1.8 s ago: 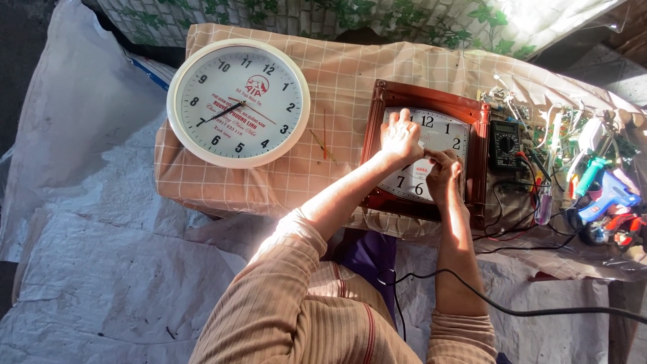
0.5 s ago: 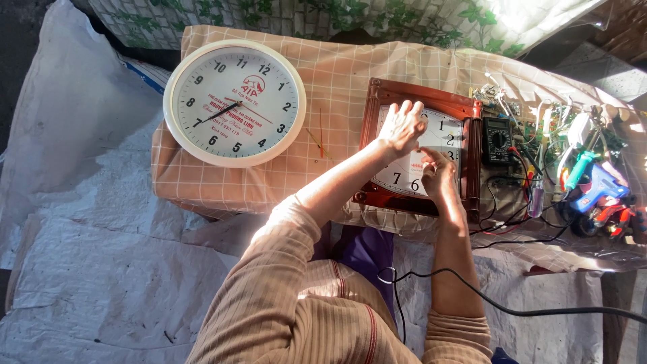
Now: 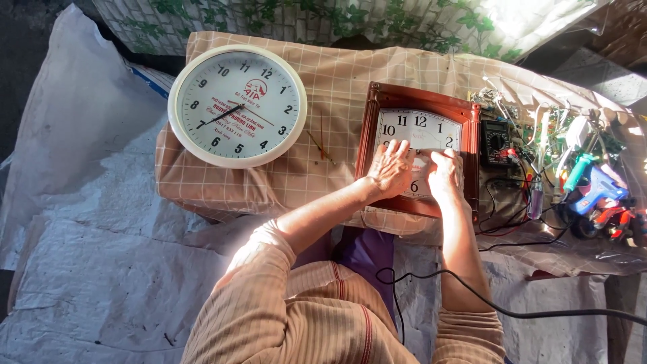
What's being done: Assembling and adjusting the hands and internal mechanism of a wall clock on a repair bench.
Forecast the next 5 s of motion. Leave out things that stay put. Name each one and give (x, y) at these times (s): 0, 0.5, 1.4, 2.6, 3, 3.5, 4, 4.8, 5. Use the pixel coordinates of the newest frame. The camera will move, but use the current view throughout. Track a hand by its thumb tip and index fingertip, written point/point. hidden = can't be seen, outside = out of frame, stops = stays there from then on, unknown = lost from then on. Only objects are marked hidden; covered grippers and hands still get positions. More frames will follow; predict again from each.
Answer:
short black clock hour hand: hidden hidden (414, 138) (422, 136) (432, 142) (433, 142) (436, 145) stops
left hand: (412, 170)/(410, 158) (408, 169)/(413, 156) (404, 173)/(421, 150) (423, 181)/(422, 155) (421, 174)/(419, 155) stops
right hand: (440, 167)/(429, 162) (431, 164)/(418, 156) (440, 164)/(426, 152) (438, 156)/(423, 154) (431, 162)/(419, 149) (437, 164)/(423, 151) (434, 163)/(421, 151) (435, 167)/(430, 151) (439, 167)/(430, 157)

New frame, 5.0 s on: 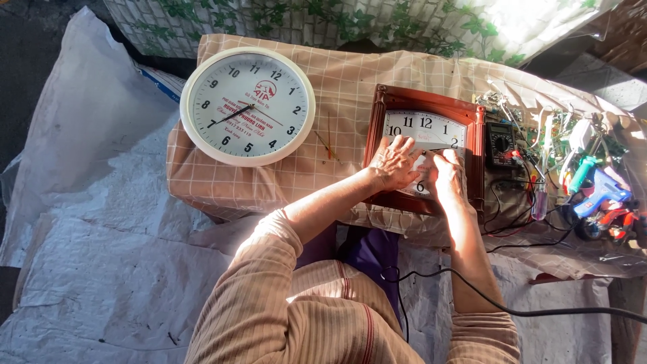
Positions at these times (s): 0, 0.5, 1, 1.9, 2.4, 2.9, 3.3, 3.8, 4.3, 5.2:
short black clock hour hand: (437, 150) hidden hidden hidden hidden hidden (431, 164) (438, 161) (442, 162) hidden
left hand: (417, 173)/(418, 151) (421, 173)/(418, 149) (417, 169)/(418, 148) (414, 172)/(418, 152) (416, 173)/(419, 150) (419, 173)/(423, 147) (416, 178)/(418, 151) (407, 204)/(402, 176) (350, 177)/(354, 153) (423, 169)/(431, 154)
right hand: (439, 167)/(430, 157) (421, 168)/(423, 163) (422, 173)/(423, 162) (445, 167)/(435, 165) (431, 165)/(422, 157) (424, 174)/(425, 159) (437, 183)/(438, 162) (448, 185)/(446, 172) (455, 185)/(453, 173) (451, 164)/(442, 171)

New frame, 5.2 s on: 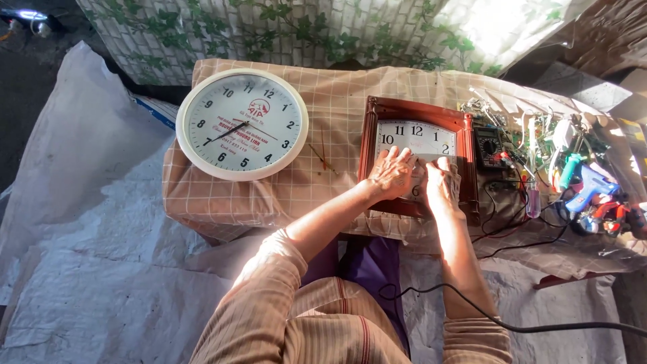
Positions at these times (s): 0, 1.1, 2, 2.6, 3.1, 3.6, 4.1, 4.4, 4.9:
left hand: (407, 174)/(413, 160) (399, 176)/(421, 160) (404, 182)/(416, 162) (407, 181)/(418, 159) (404, 179)/(416, 161) (403, 178)/(411, 164) (398, 176)/(410, 160) (354, 190)/(364, 169) (319, 198)/(313, 182)
right hand: (434, 169)/(426, 176) (436, 164)/(423, 154) (437, 160)/(426, 161) (434, 158)/(424, 161) (434, 159)/(420, 159) (430, 165)/(413, 158) (434, 170)/(426, 156) (435, 179)/(432, 163) (340, 176)/(334, 169)

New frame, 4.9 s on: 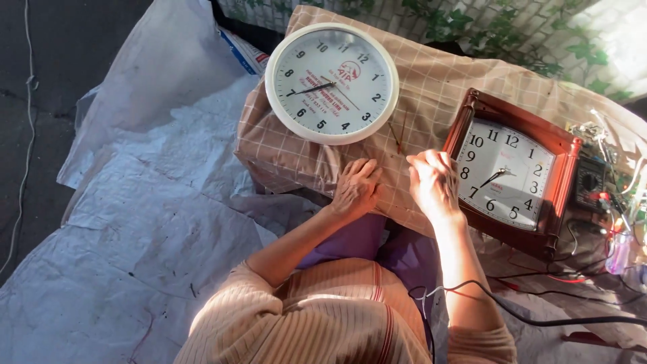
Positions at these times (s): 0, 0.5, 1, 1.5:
long black clock minute hand: (395, 138) (394, 144) (413, 148) (458, 186)
left hand: (383, 185)/(382, 167) (383, 183)/(379, 171) (392, 169)/(398, 140) (442, 187)/(442, 186)
right hand: (411, 169)/(407, 160) (408, 159)/(409, 161) (425, 157)/(424, 157) (476, 190)/(480, 180)

